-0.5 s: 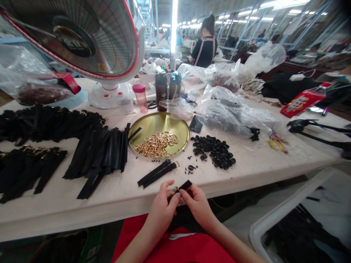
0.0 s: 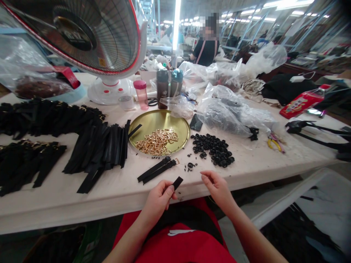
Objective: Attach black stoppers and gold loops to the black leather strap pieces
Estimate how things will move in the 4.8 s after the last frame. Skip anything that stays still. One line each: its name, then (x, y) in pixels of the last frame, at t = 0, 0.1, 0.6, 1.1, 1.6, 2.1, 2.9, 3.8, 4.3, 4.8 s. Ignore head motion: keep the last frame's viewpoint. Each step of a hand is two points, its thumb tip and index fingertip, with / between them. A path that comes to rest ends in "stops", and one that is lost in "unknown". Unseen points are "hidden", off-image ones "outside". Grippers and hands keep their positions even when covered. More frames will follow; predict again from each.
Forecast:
black leather strap: (176, 184) (177, 185) (177, 186) (176, 184) (178, 185) (180, 188) (188, 181) (186, 181) (184, 172) (182, 177)
gold metal loop: (174, 189) (174, 190) (175, 191) (175, 187) (176, 189) (177, 192) (186, 182) (184, 184) (182, 175) (179, 179)
black ring stopper: hidden hidden (208, 167) (206, 170) (201, 172) (203, 172) (201, 173) (200, 164) (194, 164) (188, 172)
left hand: (174, 186)/(174, 189) (175, 187)/(174, 190) (174, 188)/(175, 191) (173, 181)/(176, 185) (177, 186)/(177, 189) (178, 190)/(178, 193) (186, 183)/(186, 186) (183, 184)/(182, 188) (183, 175)/(182, 178) (180, 180)/(180, 185)
right hand: (203, 177)/(201, 175) (214, 170)/(213, 167) (208, 168)/(209, 171) (207, 171)/(206, 169) (201, 173)/(201, 173) (201, 173)/(202, 171) (201, 176)/(202, 172) (202, 165)/(198, 158) (194, 165)/(196, 163) (191, 170)/(191, 173)

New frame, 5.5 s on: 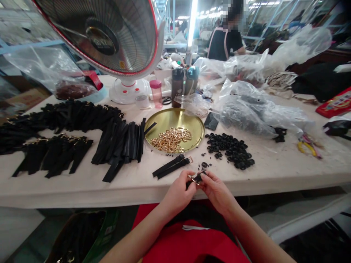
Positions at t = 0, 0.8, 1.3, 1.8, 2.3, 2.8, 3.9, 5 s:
black leather strap: (195, 180) (194, 192) (188, 192) (189, 196) (187, 190) (183, 169) (172, 171) (172, 171)
gold metal loop: (194, 180) (197, 183) (200, 184) (201, 190) (199, 191) (191, 166) stops
black ring stopper: (199, 178) (199, 193) (192, 191) (191, 196) (189, 180) (188, 169) hidden hidden
black leather strap: hidden hidden hidden hidden hidden hidden (116, 143) (178, 204)
black ring stopper: hidden hidden hidden hidden hidden hidden (210, 167) (201, 176)
left hand: (195, 183)/(197, 177) (194, 193)/(190, 192) (190, 199)/(189, 194) (188, 198)/(189, 197) (192, 195)/(191, 186) (183, 174)/(183, 170) (119, 147)/(119, 147) (187, 191)/(190, 183)
right hand: (201, 176)/(199, 176) (199, 191)/(192, 193) (193, 184)/(200, 188) (192, 190)/(192, 192) (191, 188)/(186, 178) (196, 169)/(196, 162) (207, 168)/(207, 163) (202, 175)/(200, 172)

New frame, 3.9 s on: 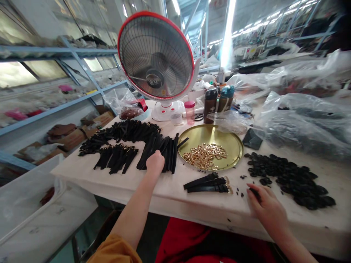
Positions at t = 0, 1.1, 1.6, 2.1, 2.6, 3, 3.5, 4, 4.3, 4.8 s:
black leather strap: (157, 152) (215, 224) (214, 223) (221, 222) (230, 220) (235, 205) (229, 193) (225, 195) (219, 191) (212, 189)
black ring stopper: (254, 192) (242, 199) (242, 202) (242, 203) (241, 199) (238, 202) hidden hidden hidden hidden
left hand: (159, 156)/(159, 156) (225, 212)/(229, 204) (225, 213)/(233, 209) (232, 206)/(238, 210) (240, 207)/(244, 212) (236, 212)/(232, 194) (227, 199)/(226, 206) (221, 202)/(223, 207) (217, 198)/(218, 204) (210, 194)/(211, 200)
right hand: (250, 192)/(249, 186) (244, 198)/(240, 195) (240, 201)/(235, 197) (243, 207)/(237, 191) (245, 194)/(246, 183) (243, 200)/(239, 201) (250, 190)/(249, 188) (253, 178)/(259, 182) (230, 160)/(229, 160) (219, 159)/(219, 157)

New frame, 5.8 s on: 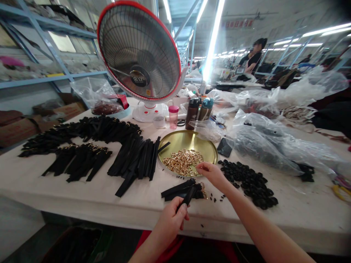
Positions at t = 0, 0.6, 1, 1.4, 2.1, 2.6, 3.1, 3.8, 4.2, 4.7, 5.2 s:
black leather strap: (188, 198) (193, 197) (197, 201) (202, 209) (204, 209) (204, 206) (201, 214) (205, 215) (208, 228) (203, 228) (203, 225)
gold metal loop: (197, 169) (193, 195) (195, 208) (195, 212) hidden hidden hidden (201, 219) (205, 220) (211, 220) (218, 221)
black ring stopper: hidden hidden hidden hidden (226, 188) (211, 201) (205, 208) (203, 216) (208, 227) (209, 224) (206, 225)
left hand: (186, 205)/(187, 210) (191, 205)/(194, 207) (195, 211)/(194, 216) (199, 217)/(193, 227) (203, 212)/(203, 218) (203, 209)/(205, 216) (201, 216)/(202, 225) (199, 219)/(200, 211) (202, 226)/(198, 225) (204, 236)/(201, 235) (203, 232)/(202, 238)
right hand: (197, 170)/(196, 171) (196, 198)/(194, 193) (198, 203)/(199, 212) (199, 213)/(200, 213) (229, 189)/(229, 190) (213, 198)/(210, 201) (209, 207)/(210, 210) (209, 213)/(202, 215) (207, 222)/(202, 228) (212, 215)/(213, 224) (207, 218)/(208, 219)

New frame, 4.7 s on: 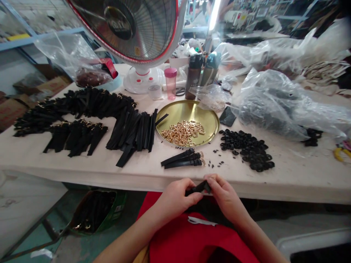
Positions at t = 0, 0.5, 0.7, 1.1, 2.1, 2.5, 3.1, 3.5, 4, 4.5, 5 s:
black leather strap: (199, 188) (199, 187) (199, 188) (199, 190) (182, 164) hidden hidden hidden hidden hidden hidden
bunch of black straps with gold loops: (182, 159) (182, 159) (182, 159) (182, 159) (178, 158) (72, 133) (89, 138) stops
bunch of plain black straps: hidden hidden hidden hidden hidden hidden (124, 132) (124, 125) (183, 148) (188, 159) (191, 170)
left hand: (199, 195)/(196, 194) (198, 192)/(197, 196) (199, 192)/(196, 199) (199, 191)/(199, 198) (171, 160)/(172, 158) (72, 134)/(70, 128) (125, 128)/(122, 129) (143, 126)/(141, 126) (177, 154)/(178, 149) (185, 157)/(182, 160) (177, 153)/(177, 157)
right hand: (208, 179)/(208, 186) (203, 181)/(203, 182) (203, 184)/(203, 185) (203, 183)/(195, 180) unknown

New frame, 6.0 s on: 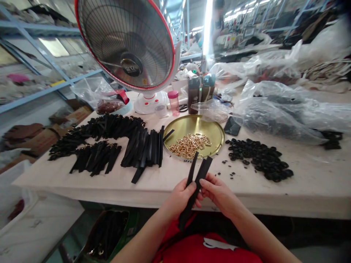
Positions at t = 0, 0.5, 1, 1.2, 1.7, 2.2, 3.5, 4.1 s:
bunch of plain black straps: (193, 183) (183, 178) (154, 148) hidden hidden hidden hidden hidden
black leather strap: (200, 181) (199, 194) (203, 192) (206, 189) (199, 191) (193, 195) (196, 188) (199, 189)
pile of black ring stoppers: (260, 158) (260, 158) (260, 158) (260, 158) (260, 158) (257, 153) (246, 153) (240, 151)
left hand: (196, 182)/(199, 188) (187, 178)/(188, 177) (162, 153)/(161, 148) (200, 200)/(198, 201) (196, 170)/(198, 174) (201, 181)/(204, 182) (202, 187)/(202, 190) (205, 190)/(202, 193)
right hand: (200, 181)/(199, 182) (202, 181)/(199, 175) (206, 180)/(204, 175) (213, 176)/(212, 172) (204, 213)/(206, 209) (242, 161)/(244, 161) (251, 159)/(254, 152) (230, 151)/(237, 144)

